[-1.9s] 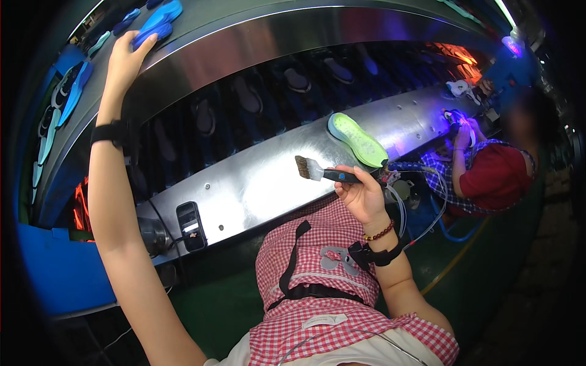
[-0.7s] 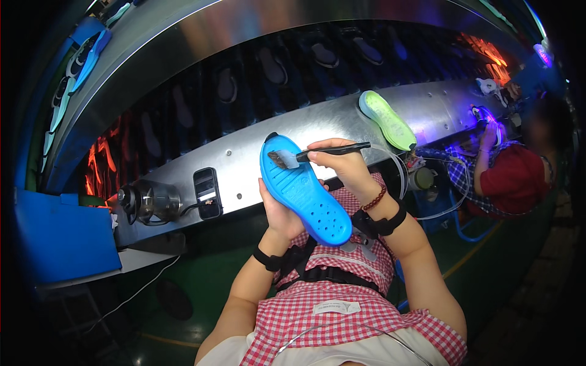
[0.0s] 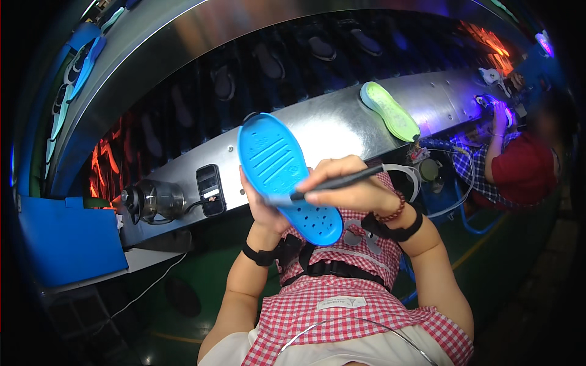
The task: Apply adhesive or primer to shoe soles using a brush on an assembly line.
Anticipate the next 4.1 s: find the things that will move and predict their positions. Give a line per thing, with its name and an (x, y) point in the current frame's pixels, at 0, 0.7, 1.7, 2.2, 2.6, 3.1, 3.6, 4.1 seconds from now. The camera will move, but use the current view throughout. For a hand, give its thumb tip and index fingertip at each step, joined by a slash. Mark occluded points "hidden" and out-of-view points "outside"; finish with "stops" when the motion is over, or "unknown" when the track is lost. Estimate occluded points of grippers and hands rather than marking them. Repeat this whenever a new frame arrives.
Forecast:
black-handled glue brush: (309, 191) (331, 196) (337, 220) (345, 212) (349, 228) (316, 224) (320, 208) (334, 226)
blue shoe sole: (286, 178) (235, 174) (315, 160) (305, 191) (277, 194) (264, 185) (255, 182) (234, 177)
left hand: (234, 171)/(280, 146) (183, 198)/(226, 142) (269, 177)/(300, 169) (259, 189)/(289, 185) (198, 183)/(243, 170) (219, 181)/(260, 155) (201, 183)/(243, 146) (173, 184)/(219, 138)
right hand: (311, 199)/(301, 187) (335, 211)/(327, 194) (346, 232)/(335, 224) (364, 225)/(351, 219) (367, 240)/(361, 227) (313, 228)/(306, 219) (322, 222)/(313, 206) (343, 238)/(332, 227)

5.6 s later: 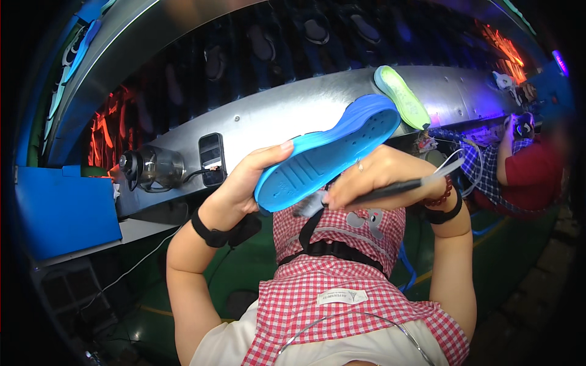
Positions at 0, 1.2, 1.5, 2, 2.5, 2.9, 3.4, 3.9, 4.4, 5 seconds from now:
black-handled glue brush: (346, 197) (342, 186) (323, 190) (333, 173) (324, 128) (379, 128) (375, 117) (379, 114) (364, 125) (329, 135)
blue shoe sole: (328, 154) (301, 150) (310, 146) (303, 149) (294, 143) (180, 75) (93, 30) stops
mint green shoe sole: hidden hidden hidden hidden hidden outside outside outside (212, 18) (314, 165)
left hand: (290, 144)/(313, 143) (260, 146)/(287, 144) (267, 151)/(296, 147) (267, 155)/(295, 152) (270, 145)/(291, 140) (116, 114)/(158, 81) outside outside (180, 81)/(193, 60) (265, 145)/(318, 134)
right hand: (355, 211)/(340, 204) (357, 190)/(341, 177) (330, 196)/(324, 187) (340, 181)/(336, 173) (321, 129)/(318, 119) (401, 132)/(389, 119) (381, 126)/(376, 111) (383, 122)/(382, 111) (368, 138)/(366, 132) (340, 135)/(335, 126)

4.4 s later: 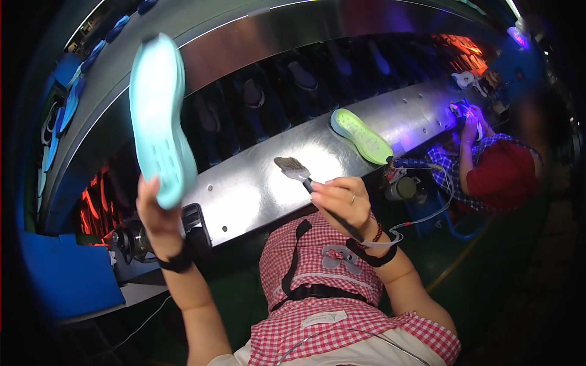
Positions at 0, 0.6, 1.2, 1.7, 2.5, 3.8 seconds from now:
black-handled glue brush: (313, 188) (289, 198) (301, 240) (279, 230) (289, 233) (303, 237)
mint green shoe sole: (161, 121) (281, 228) (250, 224) (244, 221) (210, 218) (270, 236)
left hand: (149, 180)/(158, 153) (236, 215)/(280, 198) (212, 216)/(245, 199) (200, 219)/(234, 189) (162, 233)/(194, 185) (218, 238)/(249, 228)
right hand: (320, 199)/(314, 196) (298, 196)/(293, 189) (299, 250)/(289, 243) (285, 236)/(276, 226) (298, 235)/(289, 226) (319, 246)/(309, 239)

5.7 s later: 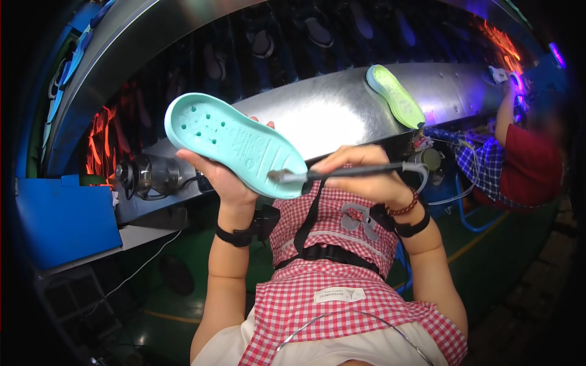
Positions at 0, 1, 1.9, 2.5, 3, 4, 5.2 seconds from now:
black-handled glue brush: (322, 174) (307, 180) (343, 202) (334, 171) (338, 173) (373, 118) (354, 135)
mint green shoe sole: (238, 146) (250, 108) (312, 164) (302, 150) (275, 120) (90, 40) (90, 40)
mint green shoe sole: hidden hidden hidden hidden hidden outside (271, 140)
left hand: (173, 157)/(224, 109) (208, 143)/(250, 111) (283, 151)/(301, 159) (265, 144)/(294, 146) (228, 126)/(263, 114) outside (241, 138)/(290, 126)
right hand: (327, 187)/(320, 171) (321, 188)/(309, 173) (361, 212)/(347, 208) (349, 179)/(337, 163) (350, 176)/(343, 162) (380, 120)/(374, 114) (367, 139)/(360, 124)

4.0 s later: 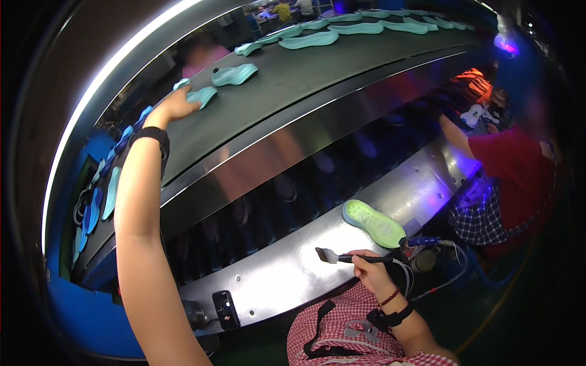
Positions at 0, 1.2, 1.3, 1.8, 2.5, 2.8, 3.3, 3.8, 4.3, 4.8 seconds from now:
black-handled glue brush: (348, 258) (322, 290) (305, 295) (288, 299) (294, 323) (294, 318) (298, 326) (294, 327) (313, 344) (309, 329)
mint green shoe sole: (200, 96) (265, 300) (278, 299) (291, 301) (273, 310) (253, 303) (237, 305) (274, 286) (292, 320) (270, 321)
left hand: (199, 106)/(189, 85) (243, 303)/(280, 285) (259, 304)/(289, 284) (259, 299)/(284, 283) (239, 304)/(266, 286) (219, 308)/(246, 284) (201, 315)/(227, 287) (243, 306)/(268, 293) (265, 321)/(286, 314) (234, 326)/(260, 316)
right hand: (354, 258)/(350, 254) (332, 291)/(325, 282) (313, 296)/(307, 288) (283, 303)/(278, 297) (295, 324)/(289, 315) (302, 323)/(294, 316) (307, 330)/(299, 324) (301, 333)/(293, 324) (323, 350)/(311, 347) (318, 336)/(309, 331)

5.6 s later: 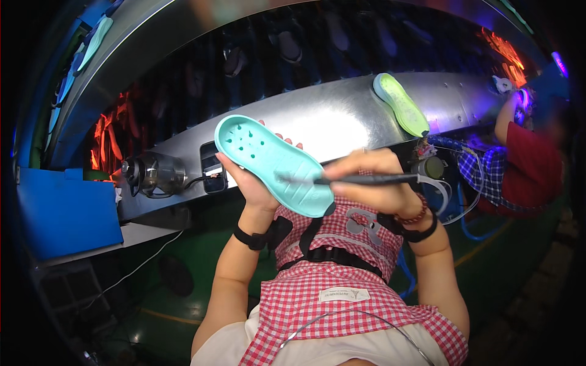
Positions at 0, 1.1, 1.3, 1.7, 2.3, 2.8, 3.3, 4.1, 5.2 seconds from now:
black-handled glue brush: (331, 180) (315, 183) (323, 170) (327, 221) (361, 200) (350, 134) (383, 136) (379, 125) (392, 130)
mint green shoe sole: (273, 166) (260, 120) (264, 111) (280, 110) (316, 173) (312, 145) (163, 46) (116, 18) (116, 18)
mint green shoe sole: hidden hidden hidden hidden hidden hidden hidden outside (237, 109)
left hand: (214, 156)/(264, 126) (225, 151)/(262, 116) (222, 145)/(263, 110) (235, 126)/(279, 108) (292, 161)/(307, 164) (278, 146)/(307, 146) (115, 76)/(168, 35) outside (203, 130)/(252, 105)
right hand: (336, 193)/(329, 176) (327, 187)/(319, 172) (335, 180)/(326, 164) (339, 230)/(330, 220) (371, 208)/(353, 205) (359, 135)/(351, 126) (400, 137)/(389, 129) (387, 127)/(380, 121) (399, 137)/(397, 122)

